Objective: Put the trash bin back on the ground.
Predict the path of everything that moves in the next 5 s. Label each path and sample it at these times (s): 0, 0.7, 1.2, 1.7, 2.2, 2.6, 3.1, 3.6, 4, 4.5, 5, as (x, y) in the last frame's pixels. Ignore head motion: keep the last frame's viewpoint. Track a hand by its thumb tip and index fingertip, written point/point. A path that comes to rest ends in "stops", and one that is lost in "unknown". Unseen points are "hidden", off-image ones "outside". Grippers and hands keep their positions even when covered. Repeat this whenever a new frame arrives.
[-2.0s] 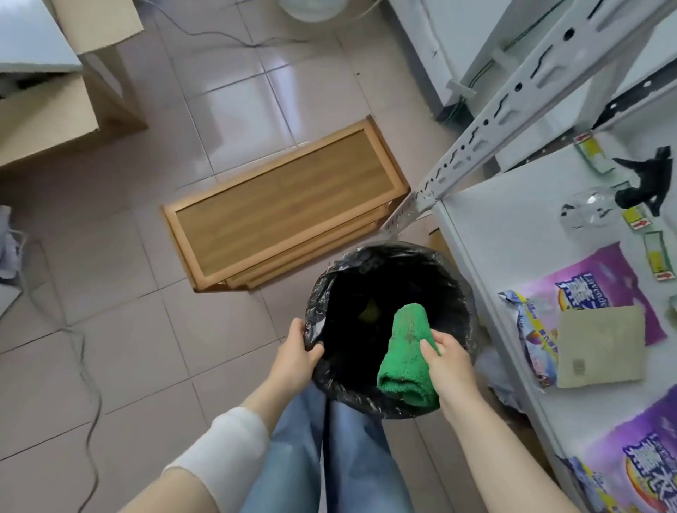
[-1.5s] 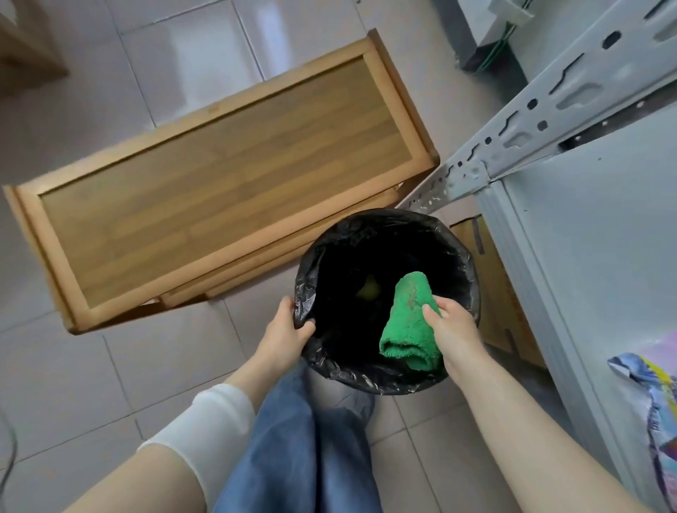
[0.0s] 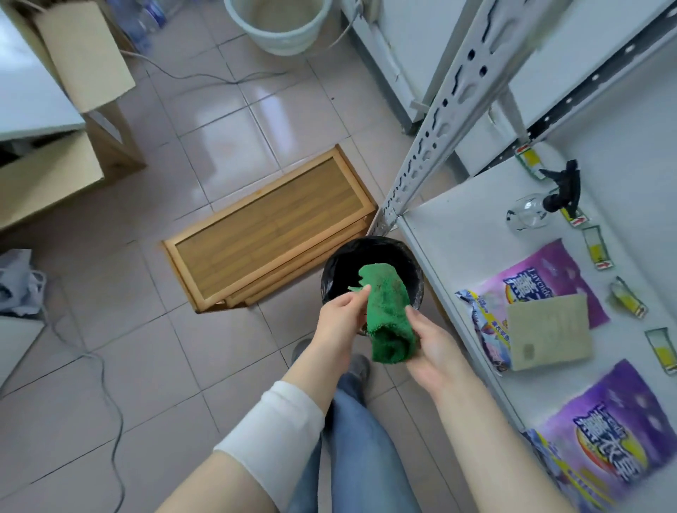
green rag: (387, 313) (389, 332) (418, 395) (486, 338) outside hidden hidden hidden hidden (414, 376) hidden
left hand: (371, 288)/(380, 301) (373, 276)/(360, 317) (470, 308)/(458, 347) (347, 141)/(360, 167) (321, 22)/outside unknown
right hand: (403, 302)/(382, 292) (415, 328)/(427, 317) (483, 313)/(481, 304) unknown

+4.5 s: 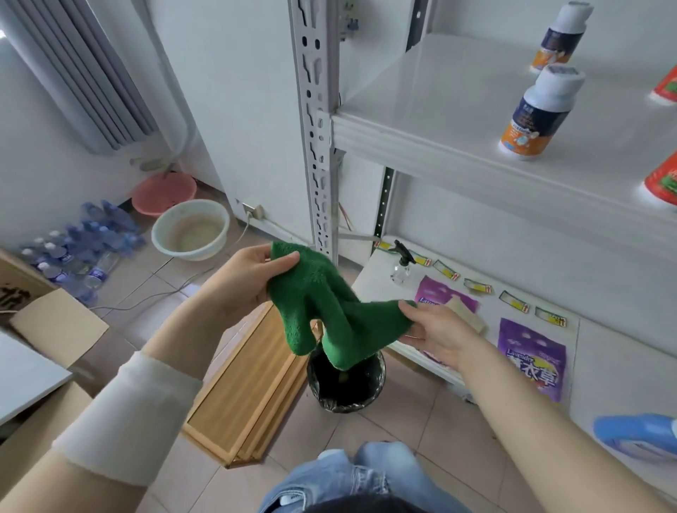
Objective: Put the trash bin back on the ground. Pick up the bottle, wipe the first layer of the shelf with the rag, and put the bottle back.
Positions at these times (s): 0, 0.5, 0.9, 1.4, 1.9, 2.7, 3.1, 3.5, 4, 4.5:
green rag: (333, 309) (350, 312) (364, 280) (368, 234) (394, 128) (420, 117) (445, 84) (463, 58) (485, 97) (485, 81)
left hand: (302, 257)/(308, 259) (290, 303)/(292, 276) (292, 258)/(279, 264) (333, 179)/(376, 201) (368, 82)/(376, 79) (464, 110)/(463, 82) (480, 74)/(485, 57) (493, 49)/(497, 37) (514, 107)/(545, 89) (519, 87)/(543, 68)
right hand: (393, 306)/(384, 312) (427, 320)/(428, 300) (431, 257)/(436, 257) (362, 208)/(377, 191) (425, 60)/(421, 48) (517, 94)/(491, 69) (564, 5)/outside (570, 12)/outside (574, 8)/(567, 5) (574, 6)/(563, 6)

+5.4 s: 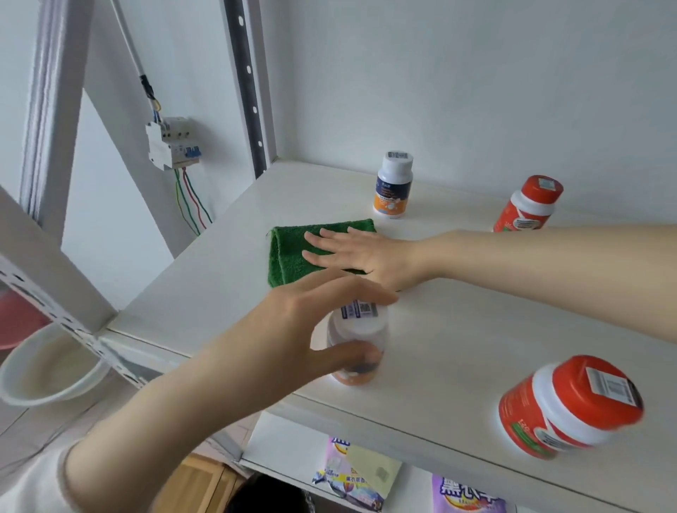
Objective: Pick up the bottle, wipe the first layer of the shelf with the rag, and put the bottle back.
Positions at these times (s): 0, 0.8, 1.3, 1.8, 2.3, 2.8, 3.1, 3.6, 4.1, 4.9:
green rag: (315, 252) (356, 271) (437, 238) (400, 269) (384, 288) (360, 427) (430, 307) (359, 359) (409, 316) (415, 297)
white bottle with navy and orange label: (357, 341) (358, 338) (346, 314) (306, 281) (291, 283) (296, 275) (285, 266) (271, 257) (327, 311) (360, 323)
left hand: (385, 356)/(402, 296) (389, 342)/(405, 289) (374, 315)/(394, 267) (327, 282)/(342, 231) (300, 277)/(321, 243) (304, 263)/(318, 235) (291, 255)/(310, 220) (276, 246)/(288, 209) (339, 312)/(359, 280) (409, 171)/(402, 124)
right hand: (342, 279)/(305, 252) (349, 276)/(340, 268) (432, 220)/(424, 190) (384, 278)/(352, 247) (369, 288)/(348, 246) (363, 393)/(331, 366) (424, 282)/(426, 243) (338, 341)/(334, 284) (399, 316)/(392, 257) (402, 300)/(388, 250)

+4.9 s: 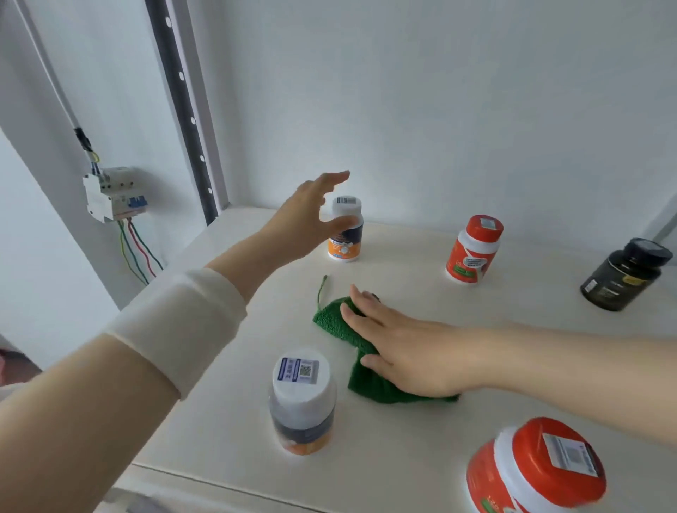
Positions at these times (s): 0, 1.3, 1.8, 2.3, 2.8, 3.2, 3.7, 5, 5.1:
green rag: (372, 349) (276, 249) (276, 224) (212, 326) (371, 239) (316, 272) (247, 339) (379, 354) (383, 354)
white bottle with navy and orange label: (344, 228) (199, 176) (182, 171) (215, 176) (294, 219) (289, 203) (275, 217) (339, 251) (342, 245)
left hand: (357, 217)/(347, 172) (213, 148)/(196, 131) (194, 141)/(174, 126) (232, 150)/(216, 135) (315, 203)/(302, 184) (310, 187)/(296, 171) (295, 198)/(282, 177) (358, 237)/(347, 215) (361, 232)/(351, 211)
right hand: (359, 354)/(342, 299) (279, 249)/(261, 224) (275, 225)/(266, 201) (224, 331)/(181, 311) (374, 244)/(374, 219) (320, 275)/(303, 245) (280, 334)/(214, 341) (369, 353)/(362, 315) (373, 361)/(364, 313)

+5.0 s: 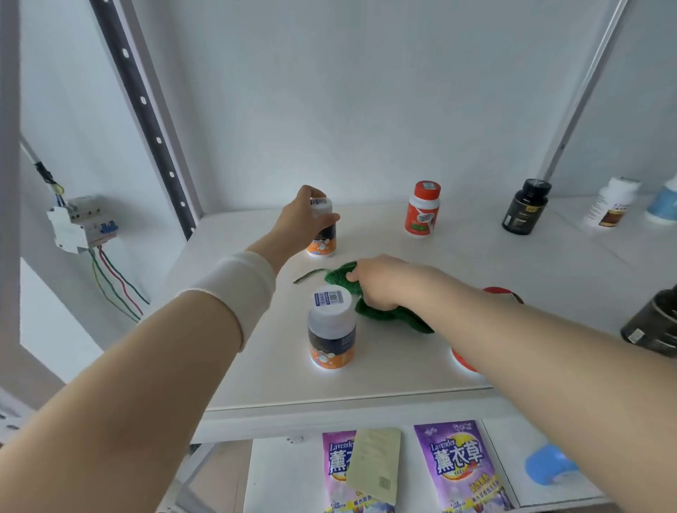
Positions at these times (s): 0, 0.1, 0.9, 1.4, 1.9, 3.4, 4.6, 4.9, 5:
green rag: (372, 296) (375, 295) (385, 336) (500, 438) (543, 313) (480, 344) (492, 275) (463, 265) (464, 300)
red and white bottle with red cap: (489, 323) (489, 323) (489, 323) (489, 323) (477, 329) (439, 296) (504, 314) (470, 299) (462, 294)
left hand: (336, 212)/(322, 198) (337, 208)/(323, 194) (363, 315)/(370, 287) (494, 279)/(481, 230) (528, 316)/(515, 286) (476, 272)/(469, 254) (580, 311)/(541, 265) (503, 283)/(523, 254) (503, 279)/(514, 247)
right hand: (365, 295)/(352, 272) (370, 300)/(353, 271) (389, 348)/(372, 307) (516, 412)/(459, 374) (551, 313)/(531, 281) (477, 344)/(444, 317) (498, 274)/(481, 248) (465, 266)/(445, 245) (467, 301)/(438, 277)

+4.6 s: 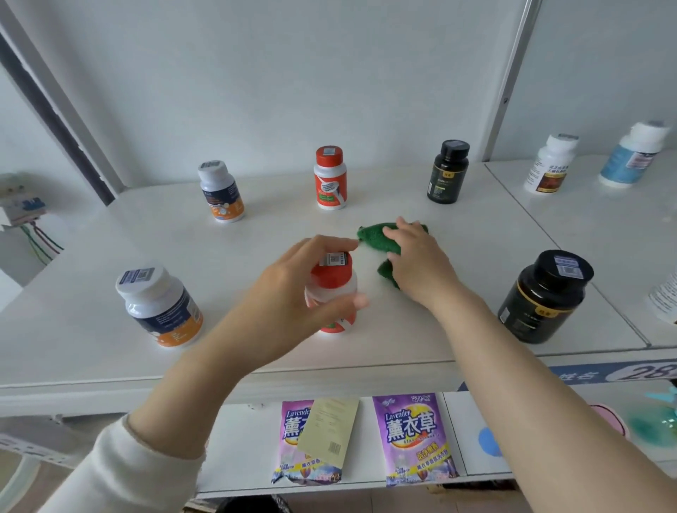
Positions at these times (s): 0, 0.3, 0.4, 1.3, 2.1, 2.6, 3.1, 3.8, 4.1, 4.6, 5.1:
green rag: (391, 249) (364, 238) (345, 276) (408, 242) (330, 195) (363, 178) (369, 218) (397, 236) (396, 236) (405, 240) (462, 246)
red and white bottle with red cap: (332, 292) (295, 276) (279, 271) (342, 281) stops
red and white bottle with red cap: (330, 178) (330, 178) (330, 178) (330, 178) (301, 121) (286, 116) (335, 175) (357, 172) (361, 169) (372, 172) (384, 176)
left hand: (374, 290)/(365, 238) (317, 259)/(322, 226) (307, 254)/(305, 218) (358, 208)/(344, 175) (316, 101)/(318, 89) (304, 99)/(303, 87) (353, 166)/(353, 152) (375, 167)/(375, 150) (371, 164)/(366, 149) (475, 155)/(478, 127) (461, 154)/(465, 139)
right hand: (394, 248)/(385, 219) (361, 239)/(348, 217) (345, 277)/(321, 251) (426, 219)/(412, 192) (327, 196)/(321, 176) (353, 177)/(358, 165) (360, 219)/(357, 196) (378, 236)/(380, 200) (386, 233)/(384, 195) (401, 239)/(377, 214) (446, 248)/(416, 222)

